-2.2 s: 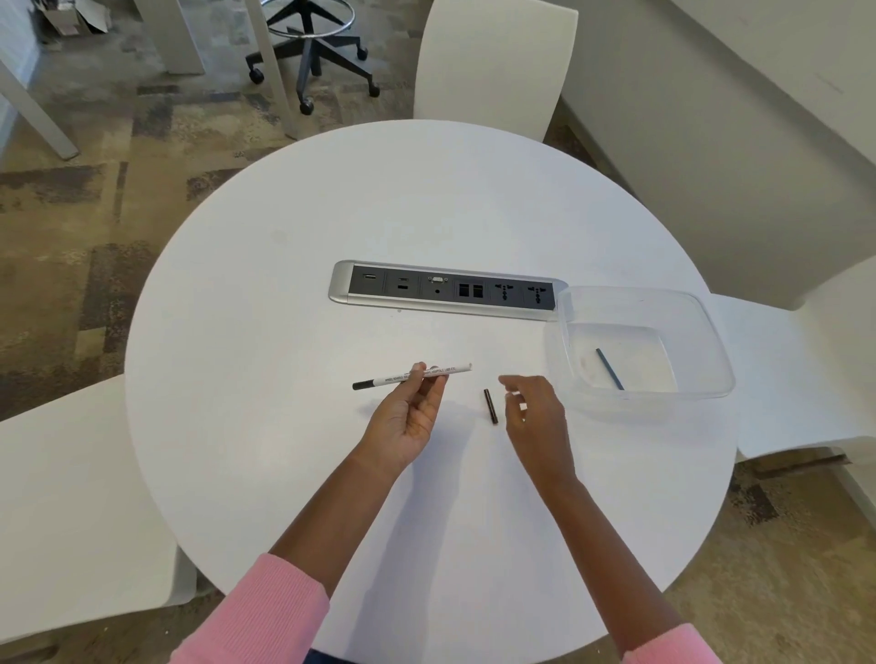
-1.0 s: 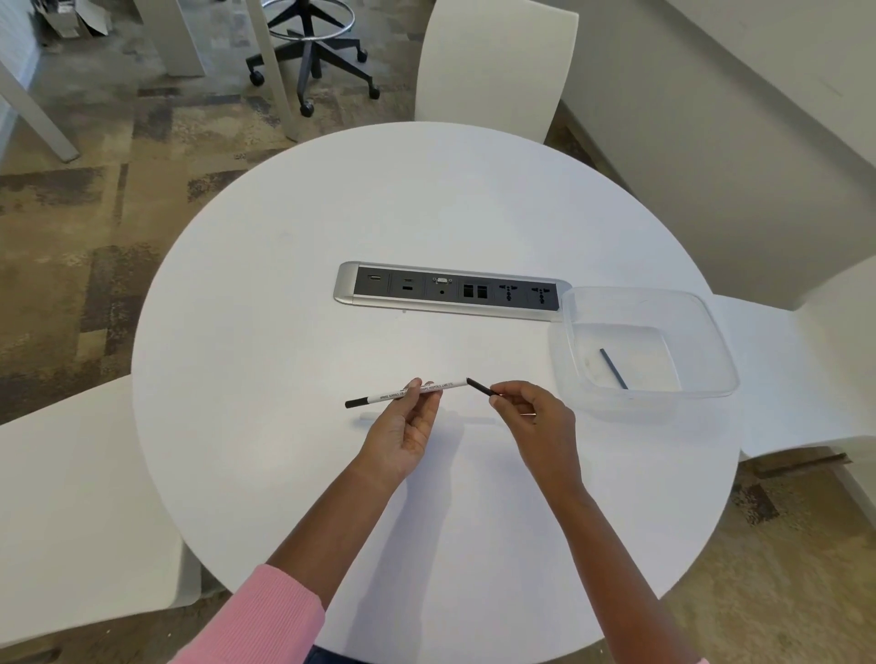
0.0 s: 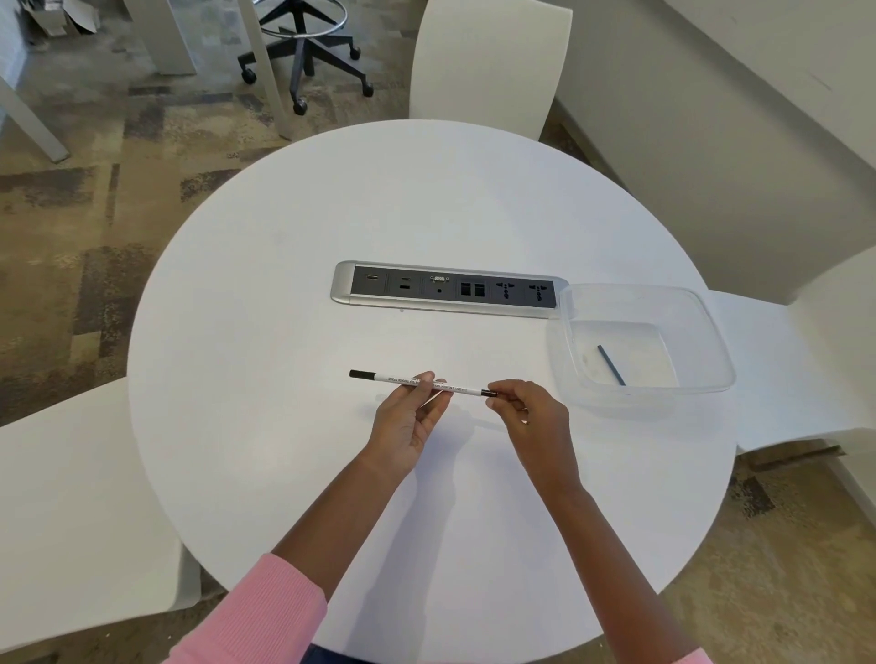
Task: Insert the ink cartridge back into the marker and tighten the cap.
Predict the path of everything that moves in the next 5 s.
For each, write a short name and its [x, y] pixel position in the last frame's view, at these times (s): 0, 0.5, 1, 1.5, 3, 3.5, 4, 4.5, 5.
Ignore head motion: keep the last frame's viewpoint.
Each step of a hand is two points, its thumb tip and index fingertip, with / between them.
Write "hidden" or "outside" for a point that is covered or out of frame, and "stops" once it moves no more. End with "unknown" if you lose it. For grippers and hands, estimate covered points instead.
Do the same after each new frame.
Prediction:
white marker with black cap: [416, 383] [415, 383] [406, 376] [407, 370] [430, 363] [418, 372] [414, 373] [417, 370] [424, 362]
black ink cartridge with end plug: [489, 393] [485, 388] [482, 391] [479, 393] [504, 391] [497, 386] [490, 388] [492, 397] [504, 382]
left hand: [434, 378]/[438, 378] [430, 377]/[440, 376] [463, 383]/[473, 381] [457, 378]/[469, 381] [471, 380]/[485, 372] [456, 370]/[464, 370] [455, 372]/[462, 373] [462, 376]/[466, 379] [469, 364]/[475, 365]
right hand: [495, 400]/[490, 386] [498, 388]/[489, 387] [492, 392]/[480, 393] [482, 393]/[483, 401] [508, 388]/[503, 414] [499, 391]/[494, 389] [498, 386]/[488, 403] [492, 391]/[496, 414] [511, 384]/[504, 387]

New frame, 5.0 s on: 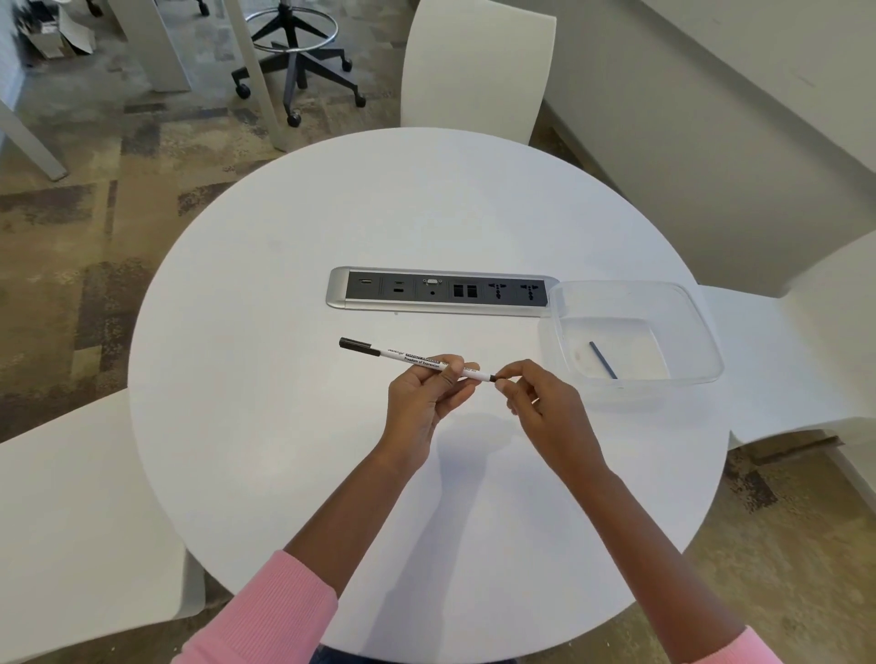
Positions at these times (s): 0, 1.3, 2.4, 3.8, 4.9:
left hand: [460, 362]/[466, 362] [457, 368]/[461, 369] [453, 371]/[459, 375] [462, 378]/[467, 384] [456, 372]/[462, 375]
right hand: [502, 379]/[495, 383] [487, 379]/[478, 399] [478, 389]/[478, 412] [475, 401]/[488, 429] [484, 395]/[485, 413]

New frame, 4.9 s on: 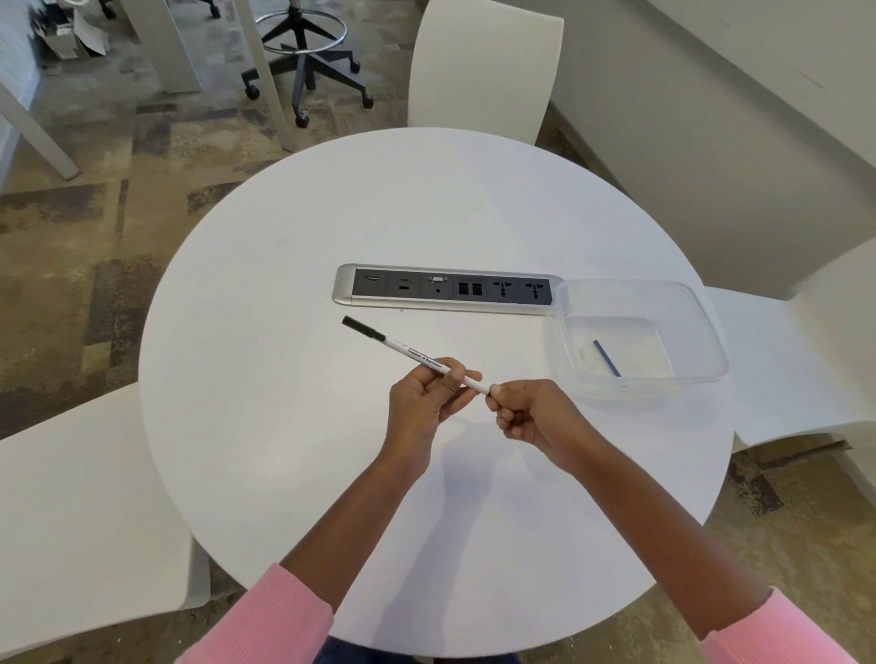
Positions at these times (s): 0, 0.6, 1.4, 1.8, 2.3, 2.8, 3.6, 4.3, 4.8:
white marker with black cap: [418, 356] [413, 356] [424, 370] [449, 397] [468, 396] [458, 386] stops
black ink cartridge with end plug: hidden [491, 377] [486, 434] [483, 462] [468, 461] [461, 440] stops
left hand: [461, 367]/[466, 370] [454, 355]/[461, 355] [464, 388]/[467, 393] [475, 415]/[482, 421] [447, 415]/[447, 422] [416, 425]/[393, 388] [406, 390]/[391, 399] [413, 381]/[394, 374] [414, 382]/[394, 375]
right hand: [488, 390]/[489, 407] [492, 376]/[496, 381] [482, 415]/[479, 435] [476, 389]/[466, 404] [460, 394]/[463, 395] [453, 383]/[464, 372] [456, 380]/[467, 376] [484, 390]/[499, 382] [486, 386]/[499, 382]

